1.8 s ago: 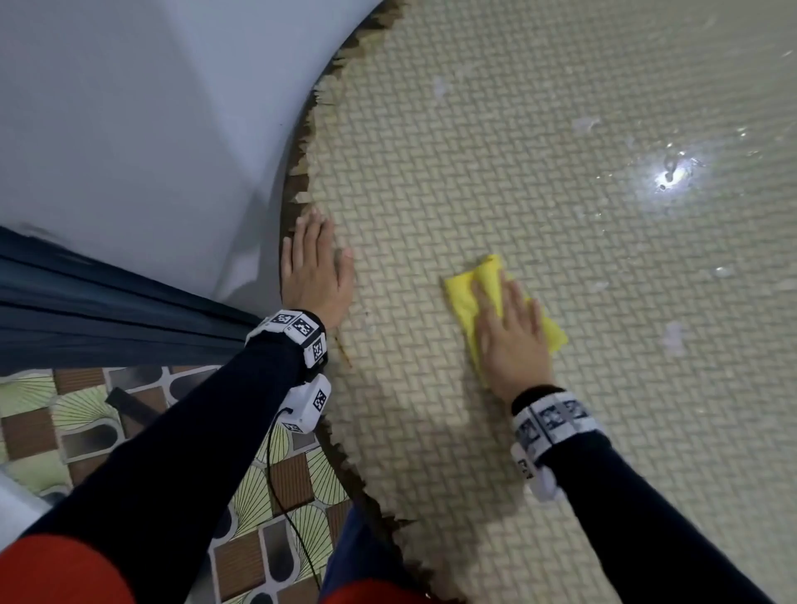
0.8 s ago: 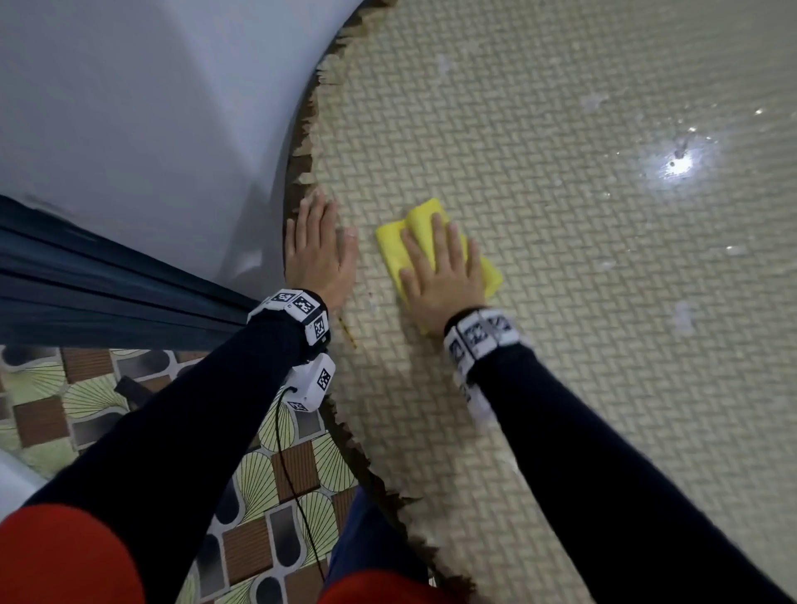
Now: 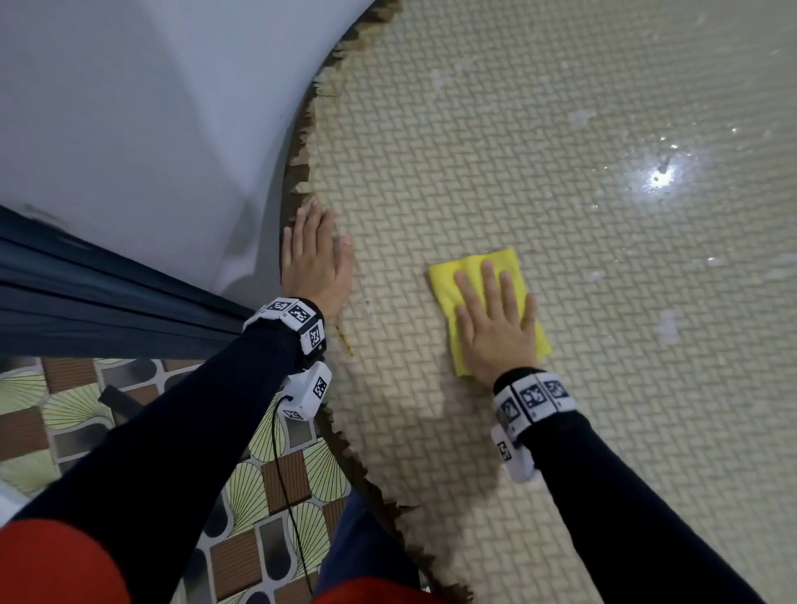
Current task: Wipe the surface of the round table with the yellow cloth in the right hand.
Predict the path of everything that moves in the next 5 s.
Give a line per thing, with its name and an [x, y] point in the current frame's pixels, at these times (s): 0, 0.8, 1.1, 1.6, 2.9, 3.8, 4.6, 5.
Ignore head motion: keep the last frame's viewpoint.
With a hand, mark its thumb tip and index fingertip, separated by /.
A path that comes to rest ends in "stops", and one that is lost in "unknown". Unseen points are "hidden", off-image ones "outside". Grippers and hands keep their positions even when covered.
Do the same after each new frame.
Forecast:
yellow cloth: [487, 309] [500, 297] [521, 450] [563, 456] [716, 519] [721, 447] [761, 381] [694, 425]
left hand: [339, 239]/[326, 211] [335, 291]/[318, 256] [373, 387]/[346, 347] [452, 479]/[427, 437] [530, 449]/[495, 405] [585, 360]/[543, 328] [564, 354]/[523, 324] [554, 352]/[506, 318]
right hand: [461, 308]/[462, 273] [469, 297]/[477, 261] [499, 467]/[485, 419] [536, 471]/[534, 426] [689, 515]/[689, 473] [708, 450]/[692, 408] [744, 382]/[737, 347] [675, 431]/[659, 388]

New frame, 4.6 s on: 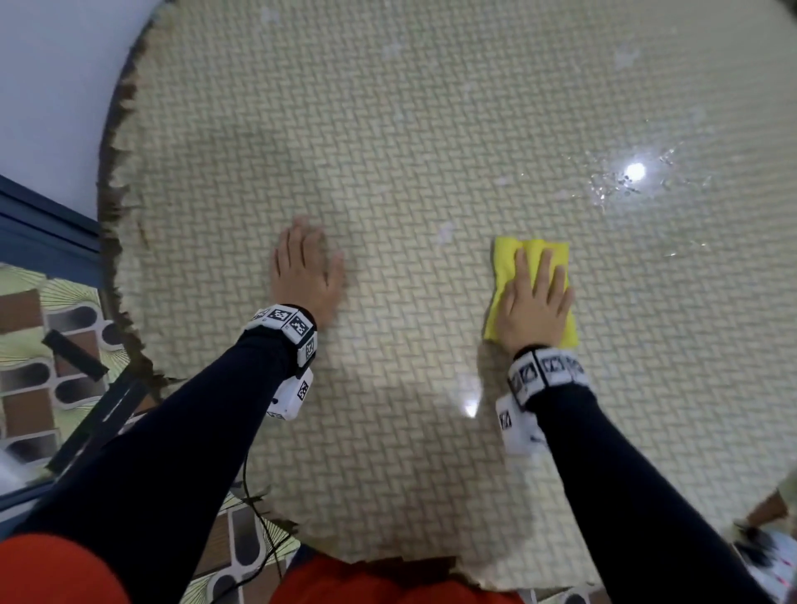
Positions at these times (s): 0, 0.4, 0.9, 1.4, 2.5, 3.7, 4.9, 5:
yellow cloth: [532, 290] [452, 323] [422, 297] [416, 283] [386, 324] [329, 245] [316, 197] [330, 221]
left hand: [336, 252]/[312, 229] [319, 246]/[300, 224] [316, 252]/[296, 226] [317, 254]/[295, 226] [303, 248]/[281, 221] [246, 201]/[251, 178] stops
right hand: [510, 288]/[520, 261] [429, 326]/[430, 291] [396, 297]/[401, 269] [391, 285]/[397, 255] [367, 329]/[365, 298] [304, 245]/[317, 218] [292, 197]/[301, 169] [306, 222]/[315, 195]

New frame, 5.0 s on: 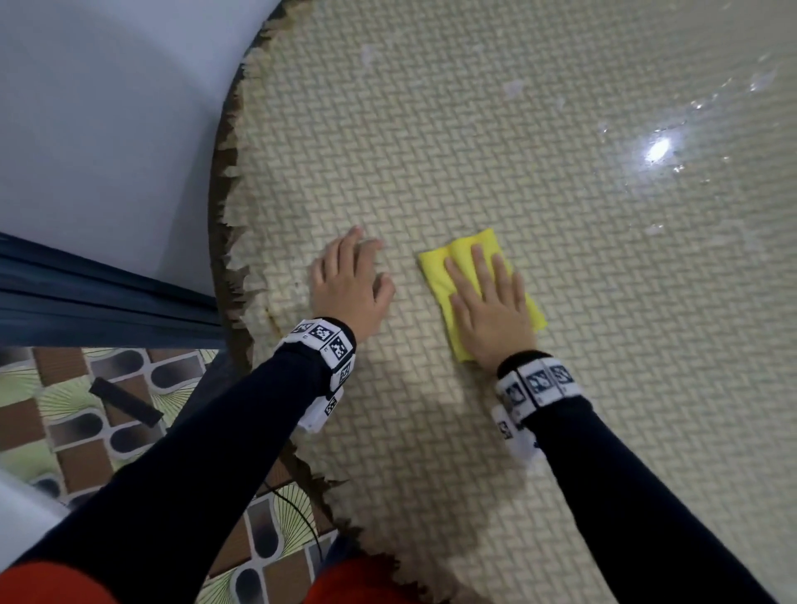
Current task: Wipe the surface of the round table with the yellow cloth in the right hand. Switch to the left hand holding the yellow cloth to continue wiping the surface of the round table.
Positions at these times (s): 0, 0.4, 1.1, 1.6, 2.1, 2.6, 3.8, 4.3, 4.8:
yellow cloth: [478, 293] [470, 210] [468, 295] [425, 234] [468, 233] [537, 283] [623, 489] [706, 388] outside
left hand: [383, 279]/[375, 248] [383, 279]/[375, 248] [383, 278]/[374, 245] [338, 264]/[328, 233] [338, 267]/[329, 237] [376, 309]/[367, 274] [517, 390]/[508, 352] [592, 361]/[578, 322] [681, 348]/[664, 308]
right hand: [455, 297]/[452, 262] [442, 211]/[450, 181] [443, 301]/[443, 266] [399, 237]/[400, 207] [436, 232]/[447, 200] [511, 288]/[520, 254] [598, 498]/[577, 455] [678, 382]/[674, 343] outside

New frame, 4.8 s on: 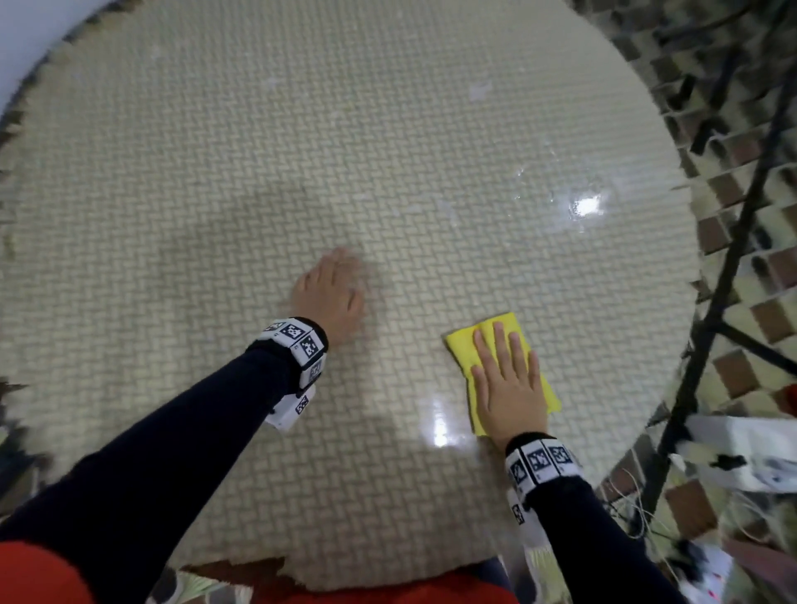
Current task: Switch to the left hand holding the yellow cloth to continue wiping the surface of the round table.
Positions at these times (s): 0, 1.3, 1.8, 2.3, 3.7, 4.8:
yellow cloth: [501, 372] [503, 275] [547, 250] [566, 272] [601, 246] [592, 202]
left hand: [355, 287]/[351, 256] [399, 284]/[383, 258] [432, 291]/[406, 269] [429, 293]/[406, 264] [498, 274]/[477, 254] [502, 268]/[476, 253]
right hand: [478, 369]/[479, 337] [477, 276]/[474, 249] [526, 249]/[522, 223] [544, 273]/[533, 252] [582, 241]/[568, 221] [577, 201]/[564, 181]

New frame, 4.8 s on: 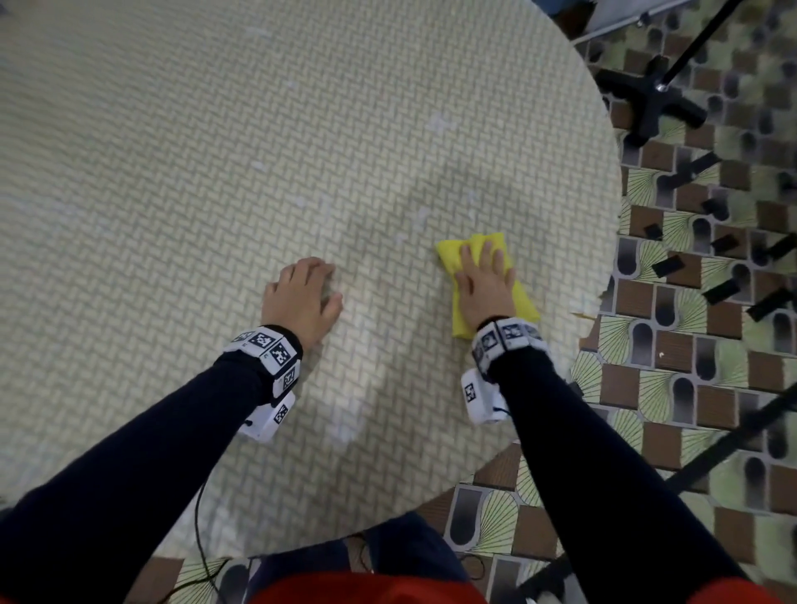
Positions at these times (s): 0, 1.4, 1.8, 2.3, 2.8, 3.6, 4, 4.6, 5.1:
yellow cloth: [483, 283] [384, 342] [415, 264] [404, 253] [387, 276] [361, 227] [378, 269] [307, 286] [277, 204]
left hand: [336, 295]/[328, 269] [287, 293]/[274, 266] [240, 291]/[223, 262] [185, 281]/[169, 248] [174, 275]/[161, 245] [173, 277]/[162, 247] [167, 267]/[163, 235] [154, 230]/[145, 210] [144, 224]/[136, 202]
right hand: [464, 273]/[469, 248] [363, 344]/[354, 308] [390, 257]/[398, 229] [380, 245]/[393, 220] [355, 270]/[373, 240] [329, 222]/[347, 194] [349, 265]/[359, 235] [277, 288]/[283, 256] [244, 206]/[256, 175]

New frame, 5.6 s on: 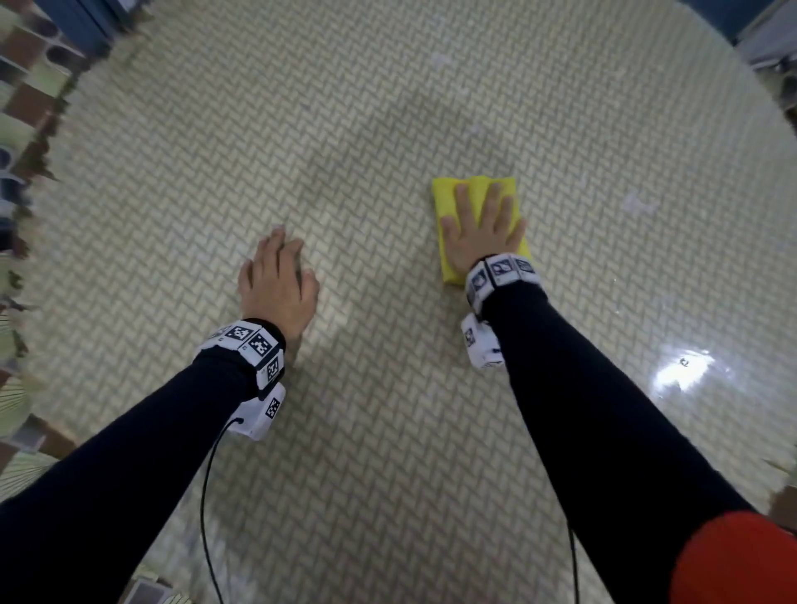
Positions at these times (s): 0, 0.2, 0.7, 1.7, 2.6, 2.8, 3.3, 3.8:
yellow cloth: [481, 228] [424, 299] [448, 237] [396, 223] [483, 267] [430, 247] [462, 243] [495, 261]
left hand: [305, 270]/[295, 240] [308, 271]/[298, 242] [308, 273]/[297, 243] [282, 267]/[269, 228] [281, 264]/[265, 234] stops
right hand: [445, 221]/[465, 192] [390, 302]/[391, 265] [415, 232]/[430, 198] [370, 233]/[374, 202] [454, 269]/[464, 237] [397, 250]/[412, 217] [428, 244]/[447, 214] [463, 263]/[485, 233]

